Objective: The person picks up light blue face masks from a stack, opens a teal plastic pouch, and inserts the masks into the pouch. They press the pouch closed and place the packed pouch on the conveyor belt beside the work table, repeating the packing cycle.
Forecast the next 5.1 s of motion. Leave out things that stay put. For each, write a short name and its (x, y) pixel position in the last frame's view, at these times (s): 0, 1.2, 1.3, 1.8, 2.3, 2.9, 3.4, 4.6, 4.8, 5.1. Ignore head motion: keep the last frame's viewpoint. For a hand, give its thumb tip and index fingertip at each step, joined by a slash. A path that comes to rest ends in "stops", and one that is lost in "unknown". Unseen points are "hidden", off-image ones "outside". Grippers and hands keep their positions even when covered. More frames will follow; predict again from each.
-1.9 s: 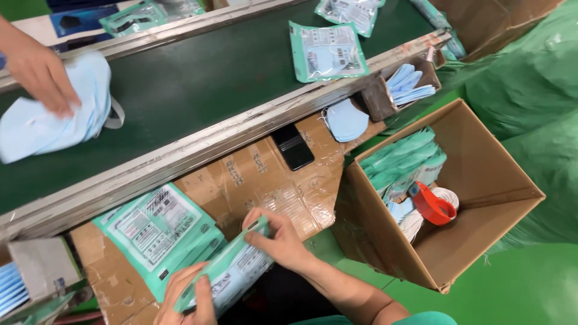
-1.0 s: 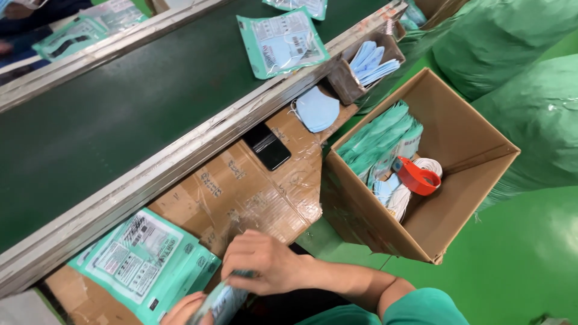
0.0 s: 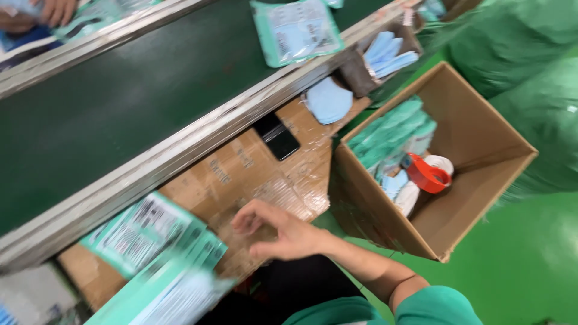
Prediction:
teal plastic pouch: (144, 233) (144, 233) (144, 233) (133, 229) (111, 239) (86, 257) stops
stack of teal plastic pouches: (167, 246) (167, 246) (167, 246) (147, 239) (129, 249) (106, 266) stops
bunch of light blue face masks: hidden outside outside outside outside outside (257, 194) (241, 196) (244, 194) (239, 199)
right hand: (246, 248)/(242, 234) (277, 30)/(276, 7) (266, 67)/(262, 50) (191, 220)/(186, 193) (196, 192)/(188, 178) (212, 176)/(202, 166) (274, 179)/(271, 164) (253, 205)/(252, 150) (251, 199)/(251, 150) (247, 212)/(247, 155)

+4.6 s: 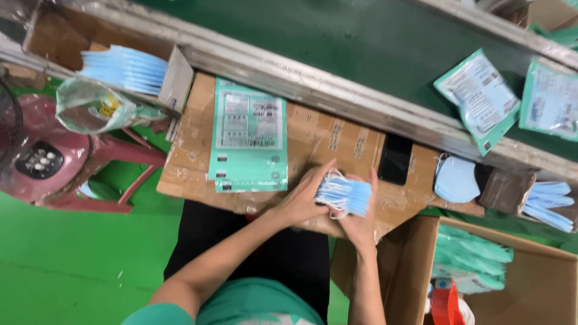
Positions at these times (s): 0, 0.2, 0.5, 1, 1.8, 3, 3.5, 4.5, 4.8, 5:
teal plastic pouch: (250, 122) (250, 122) (250, 122) (250, 122) (237, 136) (298, 147) (315, 204) (303, 215) (288, 228) (288, 235)
bunch of light blue face masks: (345, 194) (346, 194) (337, 193) (337, 177) (275, 188) (310, 151) hidden hidden hidden hidden
left hand: (331, 205)/(331, 159) (333, 206)/(324, 156) (327, 206)/(324, 163) (275, 173)/(278, 161) (259, 166)/(260, 157) (311, 220)/(311, 211) (307, 199)/(308, 188) (290, 205)/(288, 200) (288, 213)/(292, 208) (293, 218)/(294, 211)
right hand: (330, 205)/(373, 171) (332, 199)/(369, 170) (320, 204)/(363, 170) (355, 190)/(360, 179) (291, 179)/(297, 175) (321, 184)/(318, 179) (315, 206)/(324, 196) (325, 209)/(329, 204) (316, 216)/(320, 210) (315, 216)/(317, 210)

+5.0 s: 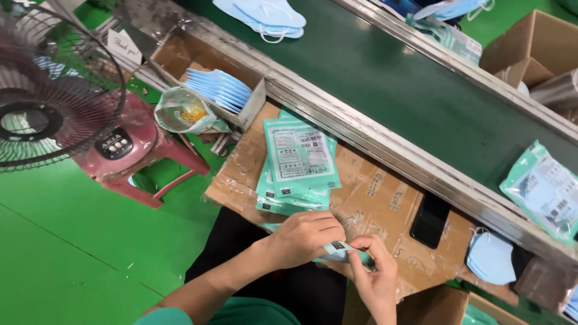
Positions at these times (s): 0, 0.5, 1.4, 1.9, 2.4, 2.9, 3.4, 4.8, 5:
teal plastic pouch: (341, 253) (328, 265) (483, 181) (547, 196) stops
teal plastic pouch: (301, 153) (301, 153) (301, 154) (301, 157) (310, 156) (313, 159) (307, 165) stops
stack of teal plastic pouches: (294, 173) (294, 173) (299, 172) (299, 166) (308, 166) stops
bunch of light blue face masks: hidden hidden hidden hidden hidden (291, 37) (330, 55) (377, 249) (376, 251)
left hand: (333, 245)/(337, 239) (343, 244)/(336, 241) (278, 175)/(267, 152) (274, 160)/(266, 141) (285, 162)/(275, 137) (289, 164)/(280, 138) (348, 87)/(354, 36) (362, 258)/(369, 204) (364, 262)/(372, 212)
right hand: (350, 252)/(353, 246) (345, 250)/(349, 245) (448, 202)/(447, 186) (317, 206)/(332, 184) (324, 178)/(341, 164) (328, 183)/(344, 167) (348, 188)/(348, 177) (363, 251)/(406, 233) (360, 253)/(405, 233)

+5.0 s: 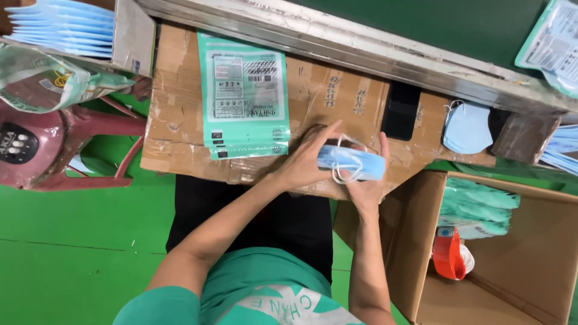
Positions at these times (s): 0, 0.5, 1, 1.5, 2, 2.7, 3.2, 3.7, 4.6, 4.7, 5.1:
teal plastic pouch: (245, 90) (245, 90) (240, 76) (253, 92) (282, 96) (309, 97) (310, 150) (306, 180) (289, 200) stops
bunch of light blue face masks: (351, 163) (355, 146) (316, 125) (289, 149) (303, 149) (321, 96) hidden hidden hidden hidden hidden
left hand: (342, 176)/(340, 120) (331, 162)/(328, 122) (245, 126)/(249, 118) (265, 124)/(263, 118) (278, 137)/(271, 116) (318, 175)/(322, 161) (296, 161)/(295, 148) (285, 162)/(283, 155) (284, 197)/(281, 188) (286, 199)/(284, 189) (288, 187)/(283, 180)
right hand: (336, 169)/(381, 132) (365, 150)/(370, 136) (338, 123)/(337, 110) (298, 137)/(308, 134) (321, 131)/(327, 123) (331, 135)/(334, 123) (348, 151)/(364, 133) (354, 152)/(355, 153) (303, 193)/(306, 186) (304, 193)/(308, 188) (310, 187)/(309, 180)

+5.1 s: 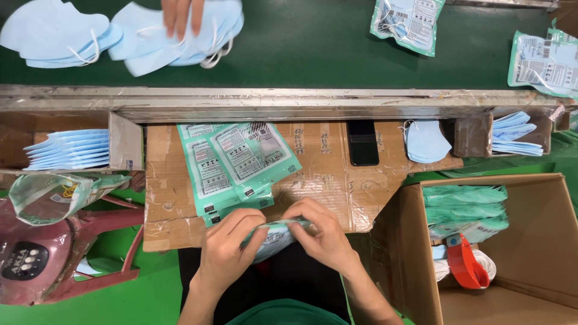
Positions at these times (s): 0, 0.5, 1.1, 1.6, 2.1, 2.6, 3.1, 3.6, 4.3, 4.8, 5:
teal plastic pouch: (274, 238) (254, 226) (343, 87) (426, 69) stops
teal plastic pouch: (256, 155) (256, 155) (256, 155) (235, 150) (220, 154) (223, 151) (215, 146) (220, 157) stops
stack of teal plastic pouches: (212, 174) (212, 174) (212, 174) (226, 171) (222, 165) (226, 161) (222, 156) (223, 168) stops
bunch of light blue face masks: hidden hidden hidden hidden hidden hidden hidden (176, 22) (291, 109) (340, 203) (325, 186)
left hand: (269, 228)/(263, 223) (212, 216)/(213, 216) (206, 190)/(204, 174) (211, 177)/(192, 162) (219, 187)/(187, 170) (208, 143)/(183, 127) (201, 156)/(183, 141) (211, 98)/(176, 59) (308, 138)/(321, 116) (325, 207)/(325, 159) (311, 196)/(313, 163)
right hand: (290, 224)/(287, 218) (310, 211)/(310, 205) (357, 121)/(351, 117) (279, 165)/(281, 147) (264, 175)/(261, 157) (252, 144)/(263, 121) (256, 150)/(263, 129) (293, 145)/(285, 131) (327, 143)/(354, 110) (339, 194)/(347, 169) (327, 201)/(352, 154)

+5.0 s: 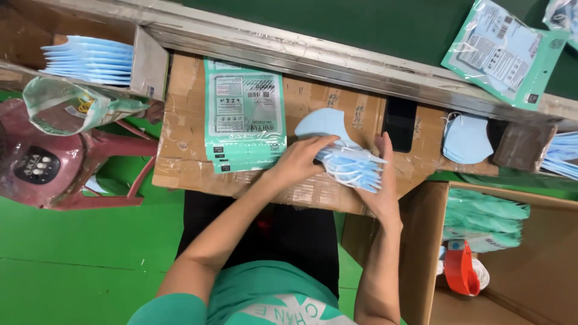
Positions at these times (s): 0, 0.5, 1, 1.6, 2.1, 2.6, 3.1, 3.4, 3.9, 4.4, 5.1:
teal plastic pouch: (245, 108) (245, 108) (245, 108) (245, 108) (228, 112) (208, 104) (244, 101) (258, 105) (299, 107) (301, 165) (307, 186)
bunch of light blue face masks: (348, 161) (358, 163) (351, 153) (348, 145) (347, 139) (264, 153) (283, 150) (292, 147) (316, 105) hidden hidden
left hand: (328, 168)/(338, 134) (348, 178)/(347, 132) (343, 174)/(332, 117) (340, 159)/(333, 122) (245, 145)/(248, 136) (257, 134)/(257, 128) (276, 157)/(269, 145) (289, 148)/(284, 131) (316, 179)/(318, 172) (300, 173)/(300, 162) (280, 169)/(280, 166)
right hand: (344, 177)/(384, 132) (344, 183)/(395, 133) (338, 170)/(386, 127) (353, 161)/(360, 144) (362, 145)/(368, 133) (290, 139)/(295, 126) (310, 141)/(314, 131) (315, 138)/(325, 124) (326, 147)/(322, 138) (336, 167)/(346, 156) (338, 175)/(336, 175)

